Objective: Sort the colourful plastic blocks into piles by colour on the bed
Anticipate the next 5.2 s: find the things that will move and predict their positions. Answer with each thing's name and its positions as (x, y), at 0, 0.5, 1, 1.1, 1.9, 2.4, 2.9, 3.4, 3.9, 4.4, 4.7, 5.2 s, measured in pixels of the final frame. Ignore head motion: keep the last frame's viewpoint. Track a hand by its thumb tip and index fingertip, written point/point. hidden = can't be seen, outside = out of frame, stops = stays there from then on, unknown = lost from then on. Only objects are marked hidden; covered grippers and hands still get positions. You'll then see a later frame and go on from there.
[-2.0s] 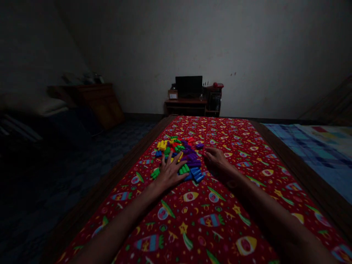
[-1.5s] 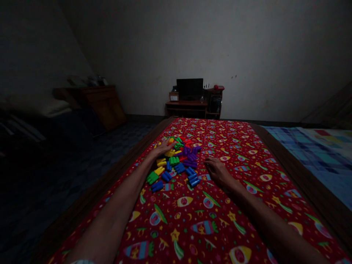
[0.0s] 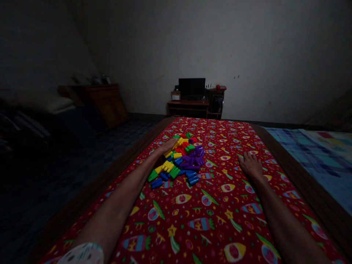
yellow three-prong block: hidden (215, 174) (253, 224) (253, 224) (253, 224) (253, 224) (253, 224) (253, 224) (258, 226) (248, 204) (194, 156) (202, 154)

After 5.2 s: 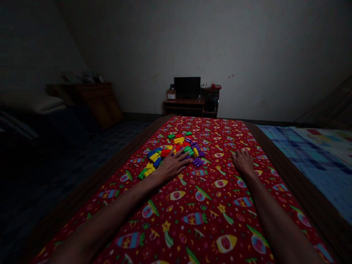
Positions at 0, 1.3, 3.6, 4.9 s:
pile of colourful plastic blocks: (173, 155) (169, 158) (194, 172) (212, 165)
left hand: (186, 169)/(193, 163) (146, 157)/(147, 150) (218, 137)/(219, 138) (203, 185)/(206, 158)
right hand: (233, 154)/(236, 152) (239, 160)/(235, 156) (245, 158)/(244, 153) (246, 159)/(243, 154)

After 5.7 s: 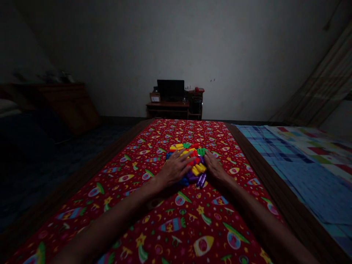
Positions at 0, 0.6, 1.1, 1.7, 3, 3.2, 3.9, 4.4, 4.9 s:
yellow plastic block: hidden hidden (191, 158) (232, 147) (229, 144) (229, 144) (229, 144) (229, 144) hidden
yellow plastic block: hidden (169, 173) (169, 168) (169, 162) (225, 146) (225, 146) (225, 146) (225, 146) hidden
yellow plastic block: hidden hidden hidden hidden (169, 158) (176, 153) (224, 147) stops
yellow plastic block: hidden hidden hidden (182, 158) (182, 158) (182, 158) (183, 157) (188, 151) (227, 143)
left hand: (190, 167)/(196, 159) (174, 159)/(175, 154) (185, 161)/(185, 156) (170, 163)/(168, 161) (169, 158)/(167, 154) (177, 155)/(174, 150) (182, 158)/(182, 158) (186, 151)/(187, 153) (180, 157)/(184, 152)
right hand: (205, 157)/(201, 151) (205, 157)/(200, 153) (196, 165)/(192, 157) (233, 145)/(233, 144) (202, 143)/(199, 142) (176, 160)/(173, 151) (226, 147)/(225, 147) (185, 156)/(181, 148) (231, 142)/(228, 139)

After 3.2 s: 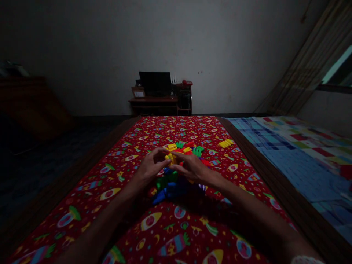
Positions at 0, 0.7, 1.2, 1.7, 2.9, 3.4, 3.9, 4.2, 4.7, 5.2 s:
yellow plastic block: (171, 158) (220, 143) (221, 145) (221, 145) hidden hidden hidden hidden hidden hidden
yellow plastic block: (177, 160) (178, 159) (184, 154) (223, 139) hidden hidden hidden hidden hidden hidden
yellow plastic block: (178, 154) (178, 154) (178, 155) (177, 156) (204, 142) (217, 144) (222, 137) (220, 139) (223, 140) hidden
yellow plastic block: hidden hidden hidden hidden (175, 157) (173, 153) (174, 153) (176, 153) (181, 150) (220, 136)
left hand: (171, 159)/(167, 154) (176, 161)/(177, 160) (182, 153)/(182, 155) (174, 159)/(178, 152) (176, 146)/(180, 154) (179, 155)/(180, 150) (178, 154)/(179, 149) (179, 156)/(180, 150) (182, 152)/(180, 149) (169, 152)/(172, 148)
right hand: (172, 166)/(167, 155) (222, 143)/(221, 143) (181, 159)/(175, 150) (227, 137)/(223, 135) (205, 139)/(202, 140) (219, 141)/(217, 141) (224, 135)/(224, 134) (223, 137)/(223, 137) (188, 151)/(182, 146) (223, 137)/(222, 135)

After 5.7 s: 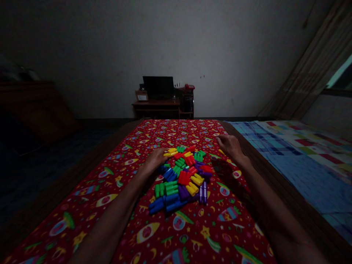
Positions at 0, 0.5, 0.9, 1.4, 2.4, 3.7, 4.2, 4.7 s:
yellow plastic block: (172, 151) (185, 154) (230, 142) hidden hidden hidden hidden hidden
yellow plastic block: (167, 155) (170, 153) (172, 152) (171, 150) (233, 145) hidden hidden hidden
yellow plastic block: (188, 154) (188, 154) (188, 154) (188, 154) (190, 154) (231, 146) hidden hidden
yellow plastic block: (197, 180) (197, 180) (197, 180) (197, 180) (197, 180) (200, 179) (197, 155) (232, 158)
yellow plastic block: (192, 188) (192, 188) (192, 188) (192, 188) (192, 188) (192, 188) (192, 188) (192, 181)
left hand: (168, 156)/(170, 153) (186, 154)/(185, 157) (172, 156)/(174, 150) (172, 153)/(171, 151) (187, 156)/(190, 153) (195, 180)/(197, 180) (195, 158)/(195, 156) (186, 180)/(189, 182)
right hand: (217, 138)/(216, 140) (188, 158)/(183, 149) (231, 139)/(230, 140) (219, 135)/(215, 137) (235, 142)/(236, 145) (228, 147)/(231, 144) (195, 153)/(195, 156) (240, 140)/(239, 146)

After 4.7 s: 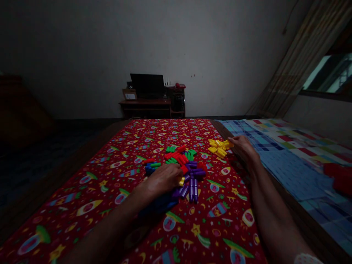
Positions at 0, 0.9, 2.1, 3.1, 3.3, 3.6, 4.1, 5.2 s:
yellow plastic block: (221, 153) (221, 153) (214, 158) (220, 151) (220, 152) (220, 153) hidden hidden
yellow plastic block: (181, 181) (184, 164) (184, 166) (185, 166) (185, 166) (185, 166) (188, 157) (214, 151)
left hand: (177, 181)/(180, 182) (184, 167)/(186, 165) (185, 169)/(185, 166) (185, 169)/(185, 166) (185, 169)/(185, 166) (185, 169)/(185, 166) (184, 162)/(185, 158) unknown

